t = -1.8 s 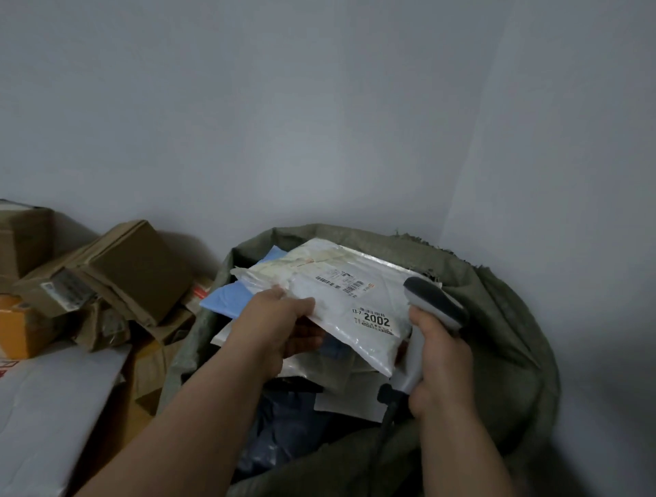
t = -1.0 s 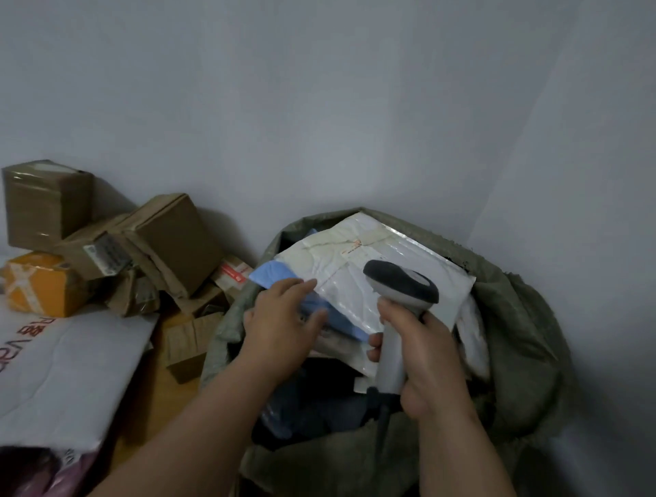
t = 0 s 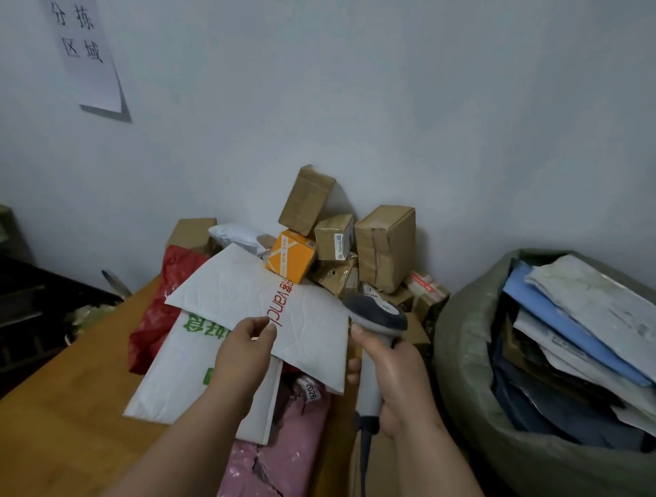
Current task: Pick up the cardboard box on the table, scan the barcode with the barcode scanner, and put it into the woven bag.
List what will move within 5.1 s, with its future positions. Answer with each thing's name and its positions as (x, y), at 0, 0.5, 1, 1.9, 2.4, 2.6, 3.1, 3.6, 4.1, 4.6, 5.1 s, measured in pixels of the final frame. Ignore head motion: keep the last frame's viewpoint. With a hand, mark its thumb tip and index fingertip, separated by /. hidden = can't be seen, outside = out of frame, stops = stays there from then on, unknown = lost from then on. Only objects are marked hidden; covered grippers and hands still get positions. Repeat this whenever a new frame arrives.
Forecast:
gray barcode scanner: (374, 326) (410, 253) (407, 228) (429, 286) (392, 301) (388, 317) (384, 328) (383, 352) (411, 341) (379, 362) (388, 375)
large brown cardboard box: (386, 246) (386, 246) (383, 239) (376, 277) (326, 298) (328, 292) (295, 310) (282, 311) (287, 295) (272, 299) (274, 302)
left hand: (271, 322)/(268, 316) (334, 257)/(330, 251) (370, 215)/(358, 210) (342, 284)/(354, 274) (309, 298)/(307, 301) (283, 285)/(306, 286) (231, 308)/(245, 296) (233, 335)/(250, 310) (286, 341)/(228, 290) (258, 325)/(214, 289) (268, 332)/(220, 293)
right hand: (352, 326)/(356, 333) (392, 244)/(398, 250) (391, 224)/(398, 231) (411, 278)/(421, 283) (365, 308)/(378, 296) (359, 316)/(376, 311) (347, 326)/(362, 327) (350, 359)/(361, 351) (382, 355)/(383, 358) (359, 400)/(361, 385) (373, 420)/(362, 398)

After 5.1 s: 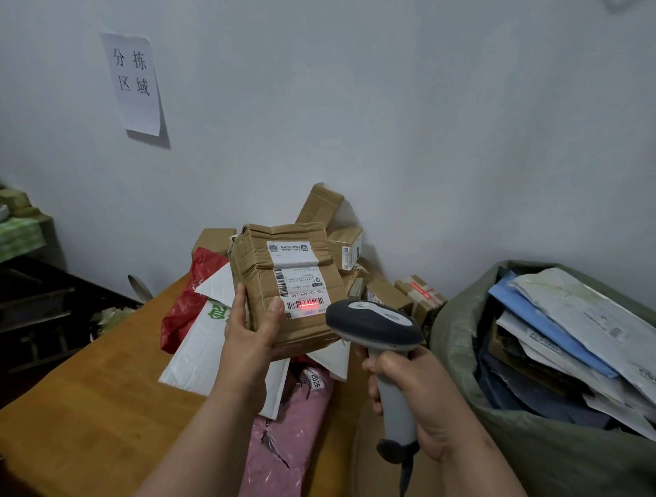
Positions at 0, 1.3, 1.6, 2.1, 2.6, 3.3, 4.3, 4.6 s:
gray barcode scanner: (376, 335) (422, 336) (422, 339) (419, 338) (576, 379) outside outside outside
large brown cardboard box: (288, 289) (341, 327) (339, 329) (337, 325) (448, 295) outside outside outside
left hand: (285, 301)/(247, 276) (354, 308)/(330, 281) (361, 315)/(334, 286) (344, 302)/(331, 283) (451, 280)/(441, 284) outside/(655, 319) outside outside
right hand: (362, 364)/(356, 356) (417, 368)/(426, 368) (416, 373)/(417, 361) (405, 367)/(410, 356) (539, 375)/(549, 373) outside outside outside

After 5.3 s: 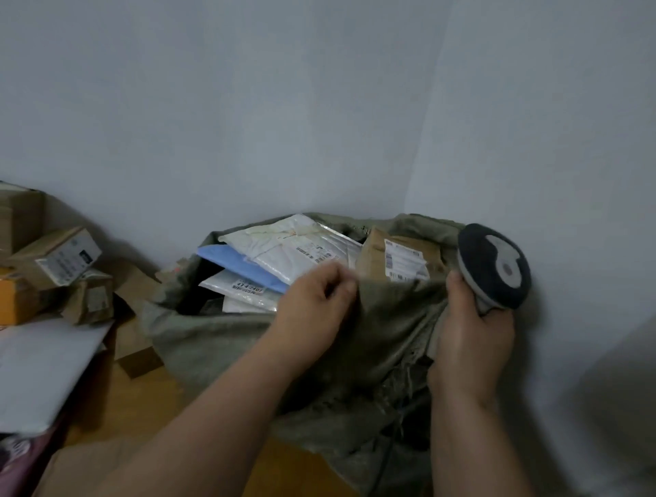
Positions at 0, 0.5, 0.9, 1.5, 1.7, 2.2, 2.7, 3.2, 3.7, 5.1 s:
gray barcode scanner: (491, 275) (462, 291) (262, 344) outside (5, 372) (25, 293) (50, 276) (60, 276) outside outside
small cardboard box with 060 label: (56, 257) (56, 257) (56, 257) (56, 257) (56, 257) (56, 257) (68, 249) (47, 247) outside outside
left hand: (353, 285)/(366, 290) (364, 407)/(375, 413) (165, 352)/(176, 343) outside outside outside (58, 255)/(45, 238) (1, 253)/outside outside outside
right hand: (454, 268)/(473, 263) (416, 293)/(432, 287) (232, 352)/(249, 355) outside outside outside/(8, 306) (27, 280)/(41, 286) (37, 281)/(50, 286) outside outside

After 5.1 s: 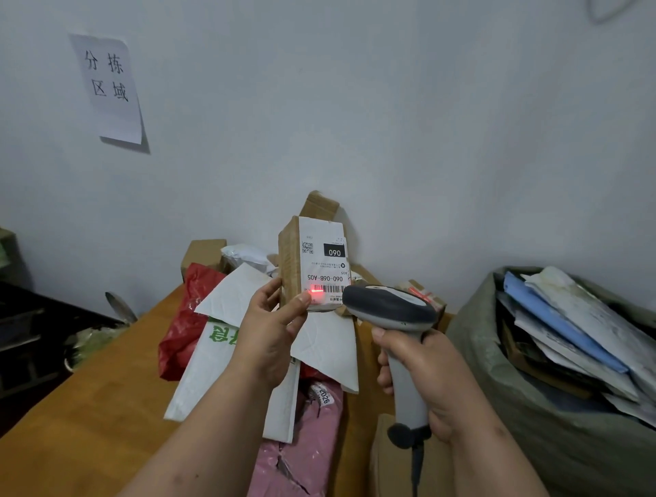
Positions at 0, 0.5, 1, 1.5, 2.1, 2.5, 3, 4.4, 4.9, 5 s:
gray barcode scanner: (392, 316) (459, 323) outside outside (557, 359) (428, 349) (394, 264) (376, 236) (370, 260) (367, 261)
small cardboard box with 060 label: (316, 263) (369, 269) (589, 313) (631, 340) outside stops
taped oblong cardboard box: (320, 207) (320, 207) (320, 207) (320, 207) (320, 207) (320, 207) (320, 207) (314, 217) (322, 268) (317, 271)
left hand: (306, 295)/(287, 277) (368, 298)/(348, 279) outside/(596, 315) outside/(640, 327) (417, 353)/(420, 350) (315, 367)/(320, 363) (307, 277)/(299, 272) (299, 216)/(305, 225) (294, 279)/(300, 279) (284, 265)/(309, 287)
right hand: (370, 332)/(373, 345) (437, 329)/(438, 332) outside outside (535, 364)/(533, 370) (407, 359)/(408, 362) (377, 260)/(376, 267) (363, 233)/(364, 240) (347, 258)/(351, 259) (343, 263)/(346, 263)

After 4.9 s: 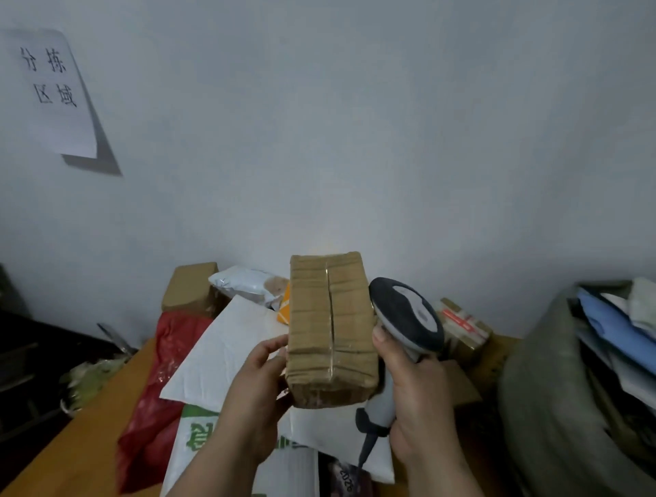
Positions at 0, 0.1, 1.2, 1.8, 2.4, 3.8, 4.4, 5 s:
gray barcode scanner: (405, 324) (402, 336) outside outside outside outside outside outside
taped oblong cardboard box: (331, 328) (323, 342) (305, 451) (373, 465) outside outside outside outside
left hand: (291, 346)/(301, 341) (273, 339)/(313, 360) outside/(265, 444) outside/(316, 459) outside/(397, 496) outside outside outside
right hand: (368, 331)/(373, 317) (365, 352)/(367, 331) outside outside outside outside outside outside

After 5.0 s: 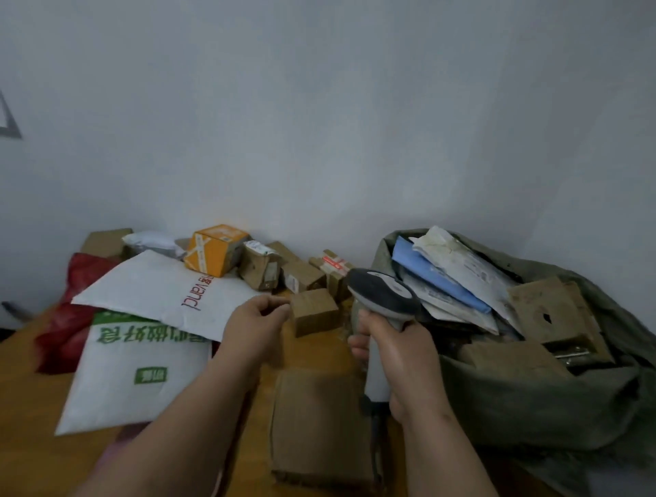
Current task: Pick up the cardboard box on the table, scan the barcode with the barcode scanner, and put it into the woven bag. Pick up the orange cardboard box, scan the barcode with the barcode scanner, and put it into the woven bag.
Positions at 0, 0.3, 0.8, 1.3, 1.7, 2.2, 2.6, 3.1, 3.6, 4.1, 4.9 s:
gray barcode scanner: (381, 301) (288, 309) (266, 270) (242, 244) (243, 254) (255, 248) (259, 253) (223, 248) (194, 254) (192, 255) (187, 258)
orange cardboard box: (216, 250) (216, 250) (216, 250) (212, 239) (216, 243) (202, 249) (202, 258) (176, 242) (152, 246) (148, 245) (169, 265)
left hand: (287, 302)/(293, 298) (191, 340)/(198, 339) (192, 297)/(190, 293) (219, 247)/(192, 221) (225, 251)/(200, 233) (176, 242)/(160, 247) (178, 274)/(164, 276) (149, 270)/(123, 264) (118, 279)/(92, 272) (99, 266)/(63, 262) (97, 248)/(58, 234)
right hand: (358, 311)/(360, 318) (263, 318)/(270, 322) (248, 273)/(252, 282) (229, 242)/(233, 250) (230, 255)/(235, 258) (239, 249)/(240, 256) (240, 259)/(239, 272) (201, 261)/(203, 278) (171, 268)/(172, 286) (171, 272)/(183, 279) (169, 279)/(179, 284)

